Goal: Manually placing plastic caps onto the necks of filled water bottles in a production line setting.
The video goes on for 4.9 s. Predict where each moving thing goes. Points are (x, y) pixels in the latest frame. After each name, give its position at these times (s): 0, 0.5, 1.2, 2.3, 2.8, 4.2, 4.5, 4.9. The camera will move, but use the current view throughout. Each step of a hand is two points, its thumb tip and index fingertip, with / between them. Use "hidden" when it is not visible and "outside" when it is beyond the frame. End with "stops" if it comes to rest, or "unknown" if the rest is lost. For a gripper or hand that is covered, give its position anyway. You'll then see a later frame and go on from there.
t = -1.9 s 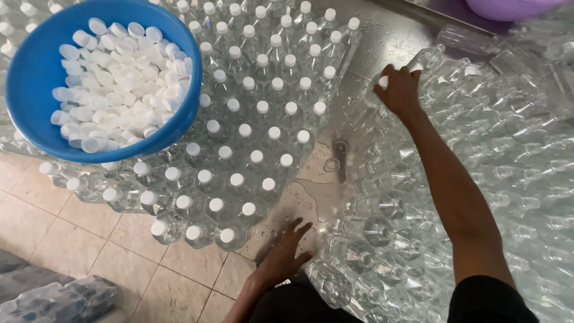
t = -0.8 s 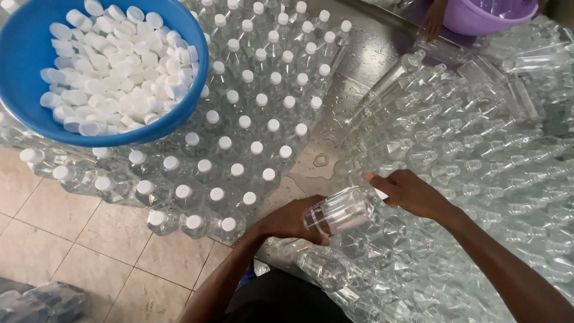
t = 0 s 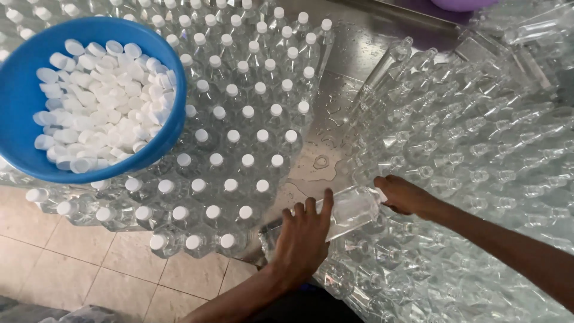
clear filled water bottle: (325, 220) (337, 134) (317, 84) hidden hidden hidden hidden hidden
handful of white caps: hidden hidden hidden hidden (93, 130) (159, 156) (280, 248) (284, 271)
left hand: (325, 240)/(328, 191) (344, 203)/(319, 148) (274, 275)/(271, 261) (106, 160)/(105, 129) (93, 142)/(109, 121) (153, 138)/(169, 127) (284, 232)/(290, 229) (288, 252)/(292, 253)
right hand: (378, 181)/(383, 195) (344, 98)/(349, 100) (312, 58)/(320, 63) unknown

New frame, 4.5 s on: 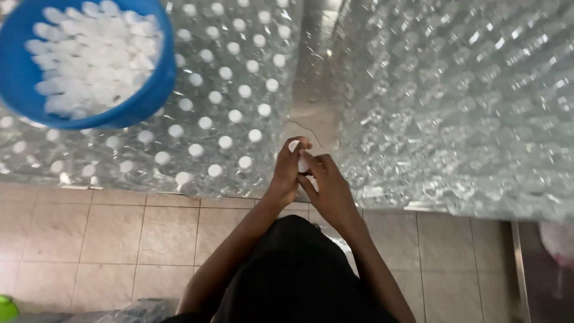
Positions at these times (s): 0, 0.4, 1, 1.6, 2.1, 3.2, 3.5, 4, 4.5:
handful of white caps: (300, 157) (309, 181) (310, 191) (324, 191) (332, 191) (327, 168) (329, 168) (317, 162) (328, 145)
white bottle cap: hidden (328, 179) (361, 170) stops
white bottle cap: hidden hidden hidden hidden (372, 133) (357, 142) (370, 136) stops
white bottle cap: hidden hidden hidden hidden hidden (329, 156) (333, 149) (377, 108) (377, 110)
left hand: (300, 140)/(305, 140) (309, 163)/(313, 166) (307, 168)/(316, 179) (323, 162)/(341, 179) (337, 171)/(347, 170) (319, 140)/(346, 160) (320, 135)/(351, 154) (323, 154)/(331, 144) (331, 129)/(342, 125)
right hand: (301, 173)/(304, 152) (324, 186)/(330, 173) (354, 172)/(357, 170) (352, 171)/(352, 160) (369, 134)/(368, 128) (359, 139)/(355, 128) (334, 155)/(332, 140) (372, 116)/(372, 107) (372, 111)/(372, 109)

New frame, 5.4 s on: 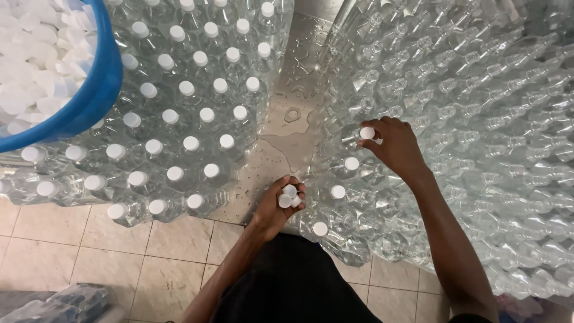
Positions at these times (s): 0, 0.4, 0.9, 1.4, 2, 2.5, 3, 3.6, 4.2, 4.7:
handful of white caps: (289, 196) (283, 198) (293, 201) (312, 185) (286, 193) (293, 191) (307, 180) hidden hidden hidden
white bottle cap: hidden hidden (298, 187) (317, 173) (372, 102) (370, 104) (357, 132) stops
white bottle cap: hidden hidden hidden hidden hidden hidden (312, 169) (374, 75) (373, 76) (371, 86)
white bottle cap: hidden hidden hidden hidden hidden hidden hidden (294, 180) (296, 173) (323, 151)
left hand: (288, 178)/(299, 181) (281, 193)/(290, 182) (290, 174)/(312, 189) (329, 173)/(327, 177) (285, 186)/(286, 179) (293, 180)/(305, 172) (304, 160)/(320, 168) (295, 180)/(293, 159) (291, 171)/(288, 158) (307, 143)/(312, 142)
right hand: (359, 144)/(362, 127) (357, 133)/(355, 128) (356, 131)/(355, 126) (318, 187)/(310, 169) (365, 109)/(364, 97) (365, 100)/(362, 100) (340, 141)/(336, 118) (366, 78)/(370, 67) (371, 73)/(368, 72) (319, 160)/(312, 143)

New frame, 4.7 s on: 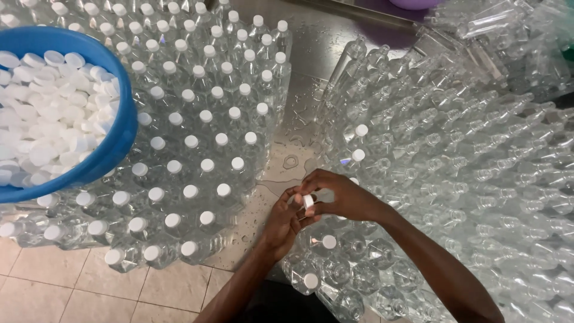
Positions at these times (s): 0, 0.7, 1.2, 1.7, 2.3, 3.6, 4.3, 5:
handful of white caps: hidden hidden hidden hidden (95, 129) (234, 173) (290, 221) (279, 213)
white bottle cap: (308, 202) (370, 103) (368, 102) (364, 106) stops
white bottle cap: hidden hidden hidden hidden hidden (233, 197) (370, 86) (362, 83)
left hand: (297, 192)/(303, 191) (209, 227)/(215, 218) (78, 139)/(32, 118) (110, 143)/(84, 115) (105, 137)/(108, 126) (231, 163)/(232, 155) (289, 211)/(289, 206) (277, 203)/(275, 199)
right hand: (308, 210)/(302, 193) (366, 99)/(362, 99) (363, 96)/(360, 97) (383, 136)/(386, 118) (380, 193)/(380, 176) (219, 206)/(225, 181) (363, 89)/(368, 84) (361, 79)/(360, 81)

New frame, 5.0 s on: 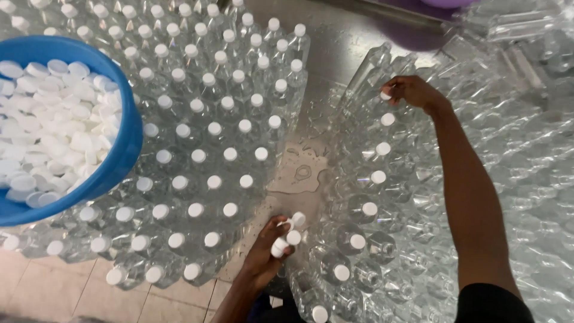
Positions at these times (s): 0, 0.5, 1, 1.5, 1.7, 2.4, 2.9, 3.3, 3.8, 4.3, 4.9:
handful of white caps: (289, 235) (299, 235) (301, 229) (284, 241) (274, 247) (294, 227) (296, 221) (290, 236) (268, 257) (270, 256) (271, 250)
white bottle cap: hidden (305, 237) (306, 228) (389, 70) (390, 66) (369, 72) stops
white bottle cap: hidden hidden hidden hidden hidden hidden (307, 220) (377, 65) (387, 45) stops
left hand: (288, 225)/(286, 219) (301, 223)/(296, 218) (301, 220)/(297, 213) (284, 228)/(283, 214) (275, 234)/(274, 220) (289, 206)/(295, 202) (293, 203)/(301, 200) (285, 218)/(293, 213) (259, 241)/(269, 236) (263, 237)/(272, 234) (267, 233)/(274, 228)
right hand: (385, 90)/(384, 91) (385, 93)/(386, 92) (311, 216)/(305, 205) (385, 60)/(387, 62) (385, 57)/(391, 73) (359, 95)/(356, 81) (310, 228)/(302, 218) (371, 70)/(373, 70) (387, 41)/(386, 43) (391, 38)/(387, 45) (393, 41)/(388, 44)

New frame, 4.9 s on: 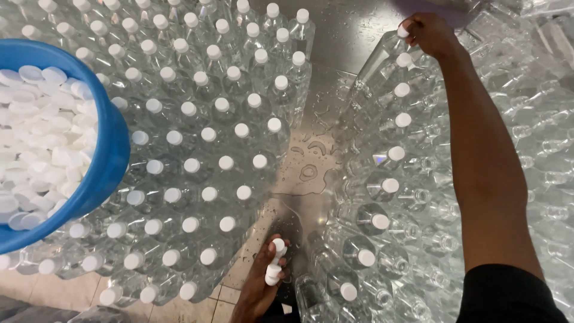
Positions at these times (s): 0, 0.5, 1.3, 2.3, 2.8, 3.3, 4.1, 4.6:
handful of white caps: (275, 262) (294, 295) (239, 293) (232, 311) outside outside outside outside
white bottle cap: (404, 30) hidden hidden hidden hidden hidden hidden (418, 102)
white bottle cap: hidden hidden outside (367, 319) outside outside stops
white bottle cap: hidden hidden hidden hidden outside (393, 302) (387, 319) outside
white bottle cap: hidden hidden hidden hidden hidden hidden outside (395, 285)
left hand: (271, 245)/(279, 237) (293, 270)/(312, 270) (245, 273)/(252, 274) (240, 290)/(245, 290) outside outside outside/(360, 318) outside
right hand: (412, 24)/(405, 27) (314, 292)/(308, 252) outside (361, 322)/(360, 312) outside (384, 301)/(383, 281) (378, 312)/(380, 290) (399, 292)/(387, 272)

